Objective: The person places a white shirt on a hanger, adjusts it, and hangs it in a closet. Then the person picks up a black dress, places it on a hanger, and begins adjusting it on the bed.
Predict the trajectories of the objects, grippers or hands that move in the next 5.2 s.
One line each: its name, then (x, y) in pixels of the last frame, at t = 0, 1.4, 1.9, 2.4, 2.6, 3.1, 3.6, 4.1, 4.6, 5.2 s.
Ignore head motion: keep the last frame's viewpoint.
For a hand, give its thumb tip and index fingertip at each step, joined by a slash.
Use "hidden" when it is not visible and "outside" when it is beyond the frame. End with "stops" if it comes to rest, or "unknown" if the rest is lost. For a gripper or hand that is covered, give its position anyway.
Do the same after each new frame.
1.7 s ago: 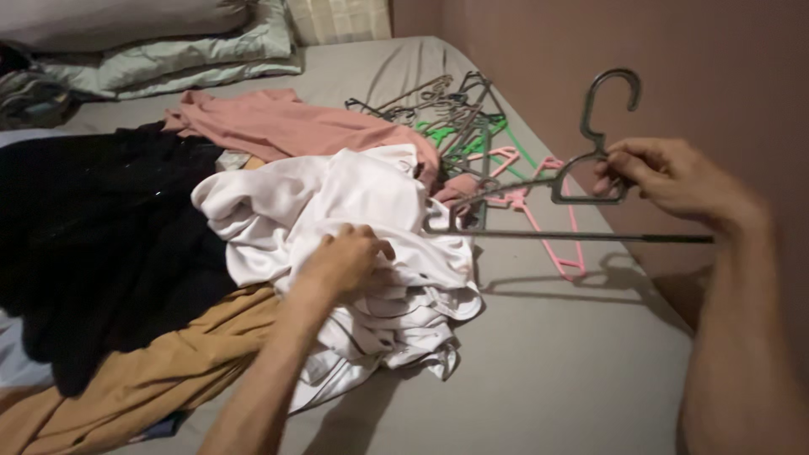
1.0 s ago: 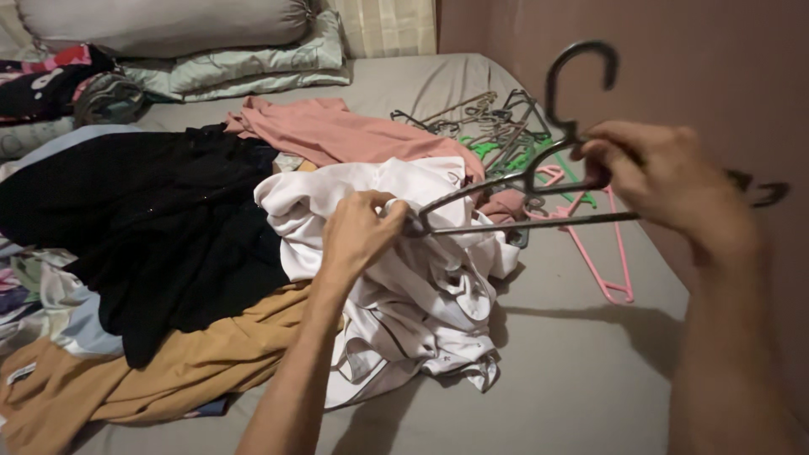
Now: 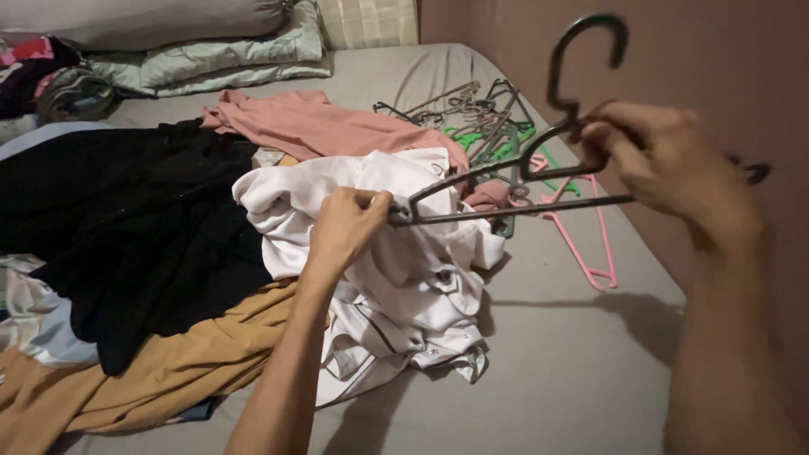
dark gray plastic hanger: (565, 167) (401, 185) (422, 196) (410, 199) (409, 195) (363, 223) (364, 217) (364, 217) (364, 217) (364, 207)
left hand: (385, 195)/(377, 211) (391, 176)/(389, 174) (403, 193)/(404, 197) (400, 192)/(402, 192) (397, 176)/(397, 194) (351, 211)/(338, 223) (434, 228)/(430, 220) (426, 216)/(424, 220) (430, 216)/(430, 215) (416, 227)/(406, 204)
right hand: (599, 128)/(583, 129) (467, 251)/(479, 242) (522, 187)/(519, 177) (531, 185)/(522, 177) (528, 173)/(522, 170) (456, 213)/(455, 202) (459, 194)/(459, 185) (434, 207)/(435, 198) (445, 198)/(443, 203) (439, 188)/(441, 191)

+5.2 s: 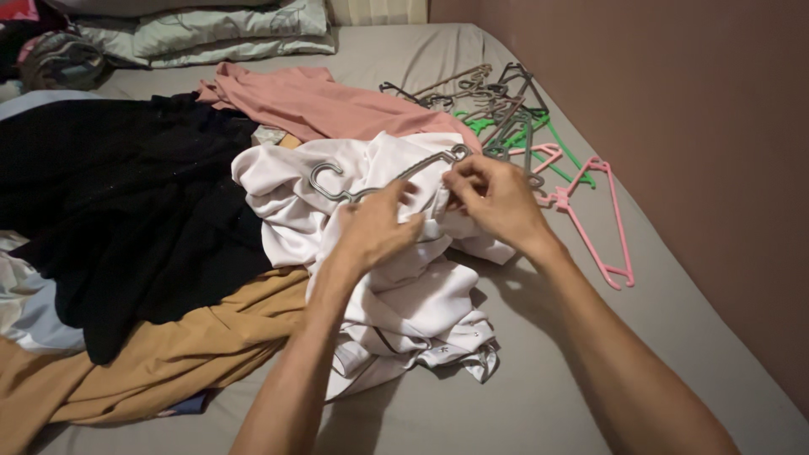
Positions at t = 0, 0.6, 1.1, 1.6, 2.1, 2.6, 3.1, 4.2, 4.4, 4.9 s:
dark gray plastic hanger: (367, 197) (396, 217) (410, 248) (404, 236) (404, 236) (404, 236) (404, 236) (429, 248) (445, 229) (448, 172)
white button-up shirt: (407, 288) (411, 268) (433, 294) (432, 301) (433, 302) (435, 294) (439, 294) (436, 304) (429, 297) (432, 283)
left hand: (420, 219)/(410, 194) (415, 166)/(422, 195) (410, 288)/(400, 271) (432, 244)/(442, 214) (445, 236)/(423, 221) (457, 227)/(433, 233) (480, 246)/(477, 248) (414, 252)/(399, 249) (420, 217)/(417, 213) (419, 167)/(412, 158)
right hand: (447, 178)/(449, 182) (480, 197)/(479, 205) (504, 212)/(507, 206) (455, 242)/(455, 237) (456, 226)/(451, 231) (455, 204)/(461, 213) (488, 188)/(483, 195) (454, 255)/(448, 233) (477, 218)/(471, 205) (486, 159)/(481, 141)

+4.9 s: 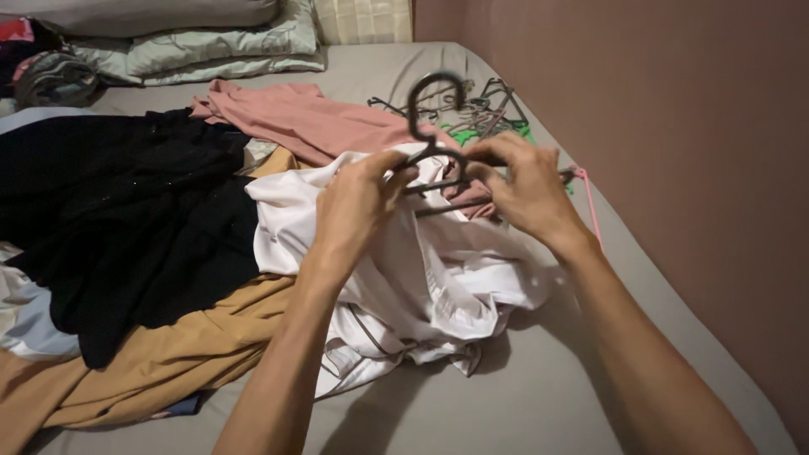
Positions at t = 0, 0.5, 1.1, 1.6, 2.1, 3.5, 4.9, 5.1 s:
dark gray plastic hanger: (435, 174) (366, 156) (379, 169) (408, 186) (403, 172) (397, 170) (407, 185) (416, 188)
white button-up shirt: (423, 284) (403, 284) (401, 282) (411, 277) (414, 272) (423, 271) (457, 282) (452, 282)
left hand: (409, 175)/(402, 166) (352, 143)/(353, 143) (364, 152)/(369, 149) (397, 172)/(399, 161) (393, 159)/(386, 148) (392, 154)/(384, 139) (391, 157)/(393, 149) (405, 163)/(402, 155)
right hand: (471, 167)/(466, 149) (475, 253)/(491, 224) (515, 194)/(506, 200) (562, 160)/(556, 179) (473, 154)/(480, 141) (504, 199)/(498, 193) (599, 221)/(590, 202) (526, 182)/(518, 158)

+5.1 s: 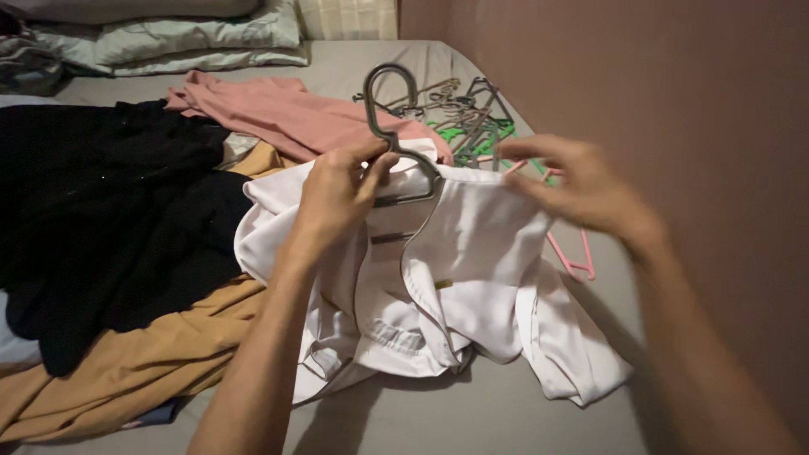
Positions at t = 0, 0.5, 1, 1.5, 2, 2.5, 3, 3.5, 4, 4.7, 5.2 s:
dark gray plastic hanger: (404, 183) (501, 114) (535, 108) (513, 133) (511, 156) (441, 215) (433, 211) stops
white button-up shirt: (440, 278) (459, 248) (444, 233) (465, 249) (452, 258) (433, 299) (430, 303) (414, 289) (430, 299) (426, 291) (427, 297)
left hand: (393, 158)/(391, 150) (343, 236)/(321, 221) (250, 156)/(253, 157) (424, 236)/(381, 219) (328, 161)/(317, 165) (370, 225)/(365, 201) (424, 272)/(421, 261) (471, 327)/(443, 313) (449, 231)/(439, 232) (440, 226)/(436, 216) (450, 237)/(452, 218)
right hand: (514, 179)/(506, 155) (583, 132)/(579, 117) (607, 128)/(605, 113) (576, 149)/(577, 137) (576, 165)/(574, 157) (484, 210)/(484, 207) (519, 252)/(513, 246) (519, 347)/(496, 323) (514, 247)/(502, 233) (485, 241)/(477, 231) (470, 259)/(468, 253)

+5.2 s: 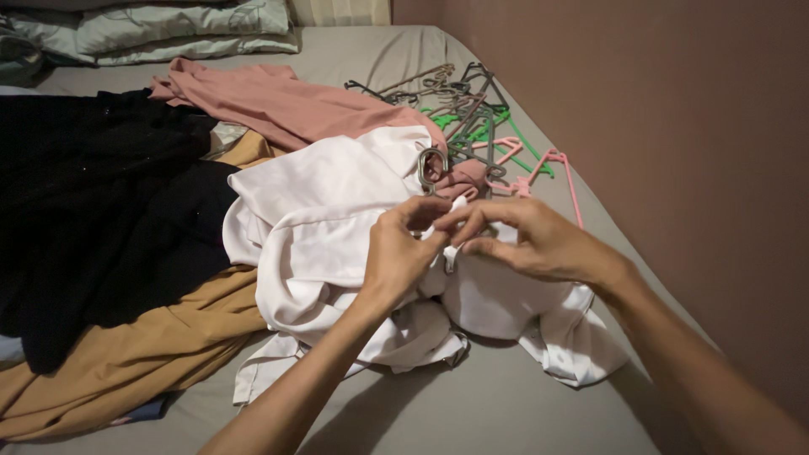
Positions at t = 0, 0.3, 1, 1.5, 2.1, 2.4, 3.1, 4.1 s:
left hand: (446, 229)/(448, 208) (450, 223)/(448, 210) (460, 231)/(461, 219) (458, 237)/(449, 217) (461, 271)/(457, 251) (447, 295)/(438, 277) (409, 221)/(408, 219) (440, 240)/(437, 233)
right hand: (468, 251)/(465, 245) (479, 234)/(475, 225) (481, 222)/(474, 211) (474, 226)/(469, 213) (503, 263)/(488, 257) (518, 303)/(492, 294) (520, 224)/(511, 209) (462, 245)/(472, 222)

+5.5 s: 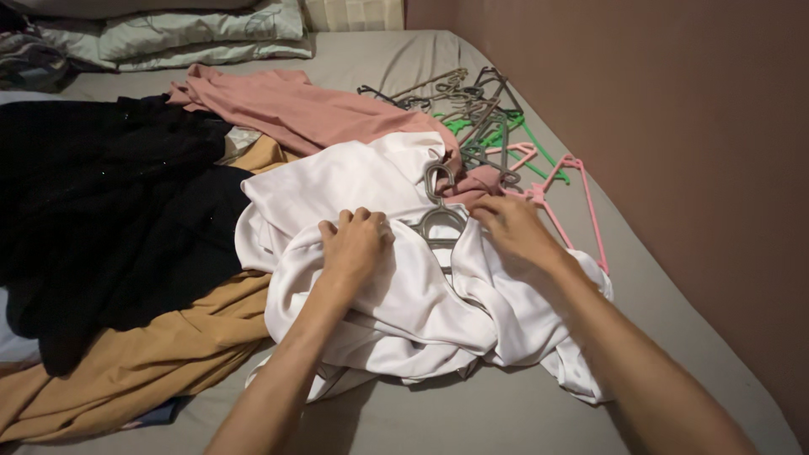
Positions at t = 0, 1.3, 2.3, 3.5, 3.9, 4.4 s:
dark gray plastic hanger: (441, 230) (478, 205) (551, 141) (449, 181) (438, 151) (443, 154)
white button-up shirt: (430, 303) (441, 295) (455, 264) (446, 274) (441, 267) (442, 268)
left hand: (384, 238)/(380, 227) (418, 202)/(397, 235) (350, 162)/(337, 148) (373, 182)/(370, 171) (355, 164)/(350, 151) (354, 164)/(355, 152)
right hand: (478, 216)/(473, 210) (487, 188)/(483, 170) (553, 132)/(555, 116) (563, 157)/(553, 155) (576, 170)/(569, 141) (590, 151)/(588, 145)

